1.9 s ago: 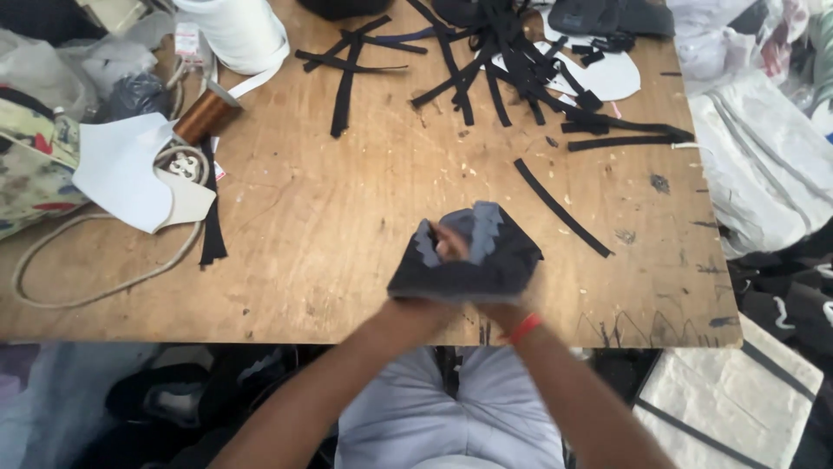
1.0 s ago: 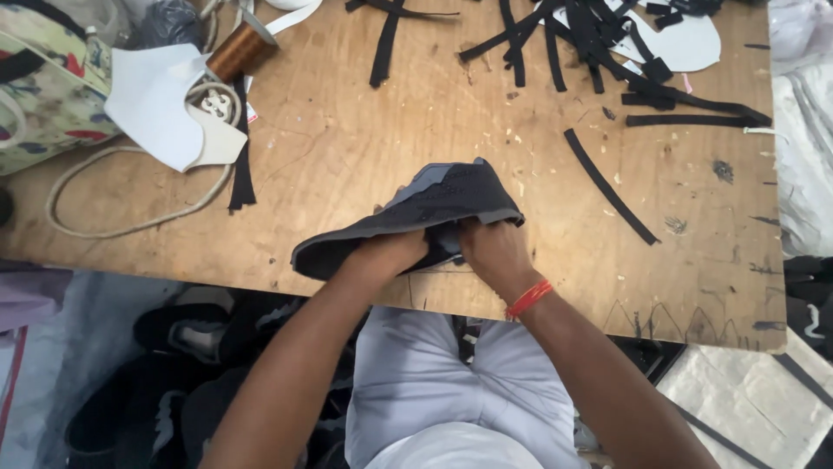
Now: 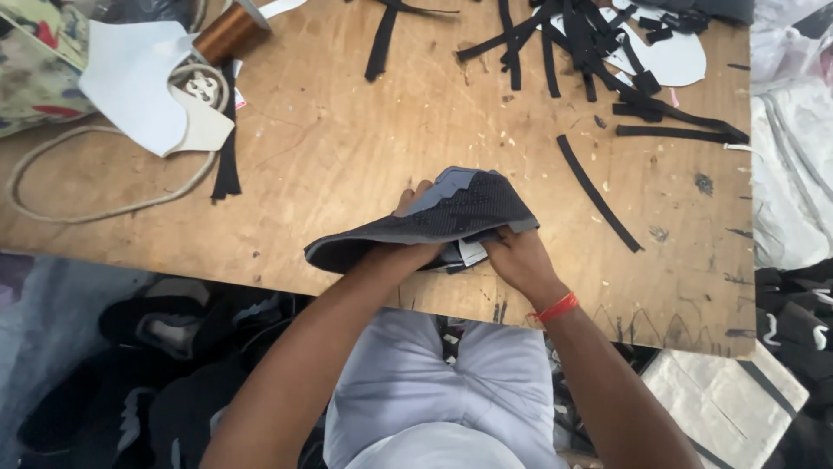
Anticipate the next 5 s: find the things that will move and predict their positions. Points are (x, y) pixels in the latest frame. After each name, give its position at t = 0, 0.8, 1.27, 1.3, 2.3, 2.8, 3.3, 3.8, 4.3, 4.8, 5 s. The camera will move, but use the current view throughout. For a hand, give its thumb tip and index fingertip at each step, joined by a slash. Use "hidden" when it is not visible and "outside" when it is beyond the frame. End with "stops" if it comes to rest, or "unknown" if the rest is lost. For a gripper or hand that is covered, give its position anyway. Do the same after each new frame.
black and grey shoe upper: (436, 218) (434, 216) (423, 218) (424, 218) (426, 232) (436, 224) (401, 244) (493, 204) (492, 211) stops
left hand: (453, 218)/(460, 202) (481, 222)/(485, 193) (455, 239)/(464, 203) (456, 238)/(463, 202) (425, 242)/(427, 204) (433, 259)/(433, 222) (446, 284)/(457, 252) (455, 244)/(449, 188) (448, 245)/(432, 197) (431, 206)/(428, 186) (439, 222)/(435, 205)
right hand: (481, 237)/(477, 207) (467, 243)/(466, 232) (465, 249)/(465, 231) (466, 251)/(466, 230) (434, 305)/(444, 254) (447, 250)/(443, 228) (446, 224)/(421, 192) (461, 270)/(450, 257) (473, 225)/(462, 200) (464, 219)/(456, 199) (465, 213)/(456, 197)

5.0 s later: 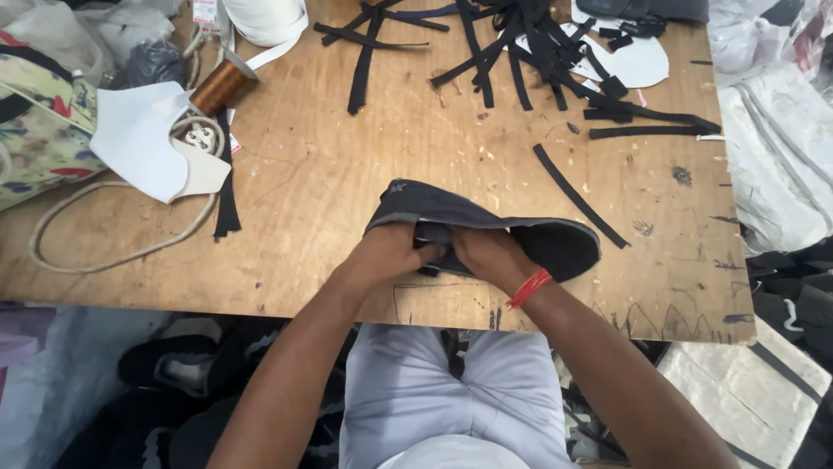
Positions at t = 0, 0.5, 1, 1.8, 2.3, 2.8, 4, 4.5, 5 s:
black and grey shoe upper: (475, 224) (482, 227) (479, 221) (491, 230) (494, 240) (496, 232) hidden hidden hidden
left hand: (430, 241)/(425, 225) (435, 241)/(431, 228) (432, 250)/(435, 228) (440, 266)/(444, 243) (467, 309)/(458, 268) (481, 320)/(472, 261) (398, 187)/(400, 178) (427, 117)/(425, 128) (407, 100)/(395, 67)
right hand: (454, 230)/(444, 215) (435, 245)/(443, 203) (468, 218)/(466, 196) (479, 231)/(473, 211) (491, 257)/(477, 237) (487, 260)/(470, 241) (417, 164)/(422, 179) outside outside

